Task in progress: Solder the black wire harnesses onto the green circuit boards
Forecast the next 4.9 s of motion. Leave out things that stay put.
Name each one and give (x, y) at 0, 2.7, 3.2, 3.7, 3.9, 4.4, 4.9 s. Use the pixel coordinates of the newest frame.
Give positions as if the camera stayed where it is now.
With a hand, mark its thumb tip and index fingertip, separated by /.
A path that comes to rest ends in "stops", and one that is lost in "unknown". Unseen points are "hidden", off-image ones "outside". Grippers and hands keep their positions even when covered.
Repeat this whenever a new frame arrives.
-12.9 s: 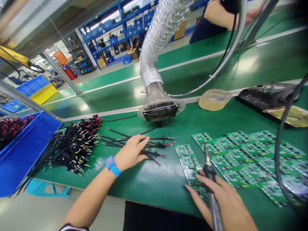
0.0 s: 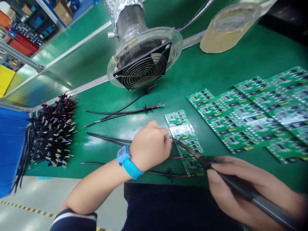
soldering iron: (226, 178) hidden (238, 148) (274, 145) (281, 146) (283, 129) (270, 123)
black wire harness: (128, 141) (118, 136) stops
black wire harness: (125, 113) (125, 113) (125, 113) (121, 115) (123, 114) (138, 121) (141, 117)
left hand: (168, 139)/(166, 145) (162, 126)/(162, 130) (162, 125)/(161, 132) (159, 106)/(158, 103) (158, 107)/(158, 107) (182, 113)/(179, 117) (183, 115)/(180, 119)

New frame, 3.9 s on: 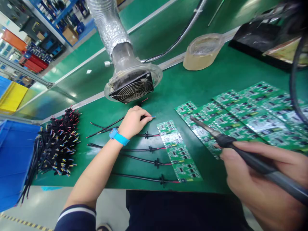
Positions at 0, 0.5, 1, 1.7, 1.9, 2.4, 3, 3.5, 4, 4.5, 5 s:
soldering iron: (243, 153) (242, 139) (235, 133) (232, 134) (231, 134) (232, 134) (246, 132) (206, 160) (217, 136) (215, 136) (214, 136)
green circuit board strip: (178, 151) (178, 151) (178, 151) (178, 151) (178, 151) (178, 151) (178, 151) (164, 163) stops
black wire harness: (120, 126) (132, 132) (135, 128) (136, 128) (136, 127) (137, 126) (136, 126) (126, 133) stops
left hand: (151, 118)/(151, 119) (170, 124)/(168, 127) (172, 126)/(170, 129) (171, 125)/(169, 129) (170, 125)/(169, 129) (170, 125)/(169, 129) (170, 125)/(168, 129) (159, 135)/(159, 139) stops
right hand: (219, 150)/(225, 147) (225, 134)/(224, 131) (217, 130)/(214, 127) (215, 131)/(213, 127) (214, 131)/(213, 127) (215, 131)/(213, 127) (232, 133)/(232, 126) (197, 155)/(191, 142) (203, 133)/(196, 134) (202, 133)/(195, 135) (201, 131)/(193, 133)

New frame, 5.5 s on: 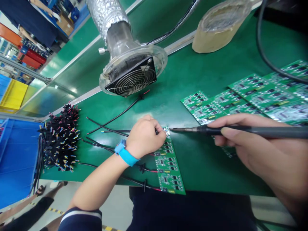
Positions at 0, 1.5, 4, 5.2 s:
left hand: (161, 131)/(161, 136) (162, 130)/(160, 136) (48, 152)/(45, 145) (38, 142)/(35, 138)
right hand: (218, 127)/(208, 125) (226, 127)/(215, 124) unknown

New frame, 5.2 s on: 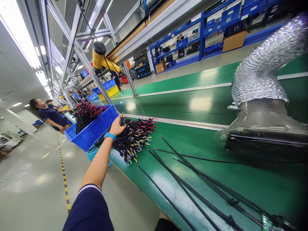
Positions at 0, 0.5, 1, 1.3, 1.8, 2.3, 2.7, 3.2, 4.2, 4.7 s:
bunch of black wire harnesses: hidden (125, 134) (116, 103) (205, 156) (229, 160) (254, 164) (258, 165) stops
left hand: (127, 124)/(126, 120) (132, 132)/(132, 129) (128, 105)/(123, 101) (208, 155)/(212, 151) (239, 171)/(245, 169) (272, 172)/(276, 171) outside outside outside unknown

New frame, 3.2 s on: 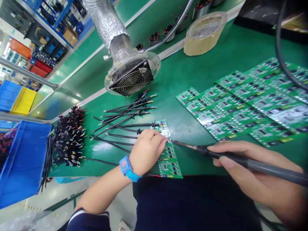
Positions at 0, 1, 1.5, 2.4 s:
soldering iron: (231, 158) (243, 157) (268, 153) (242, 150)
right hand: (220, 153)/(212, 150) (229, 153)/(223, 147) (243, 145)/(229, 139) (218, 144)/(212, 144)

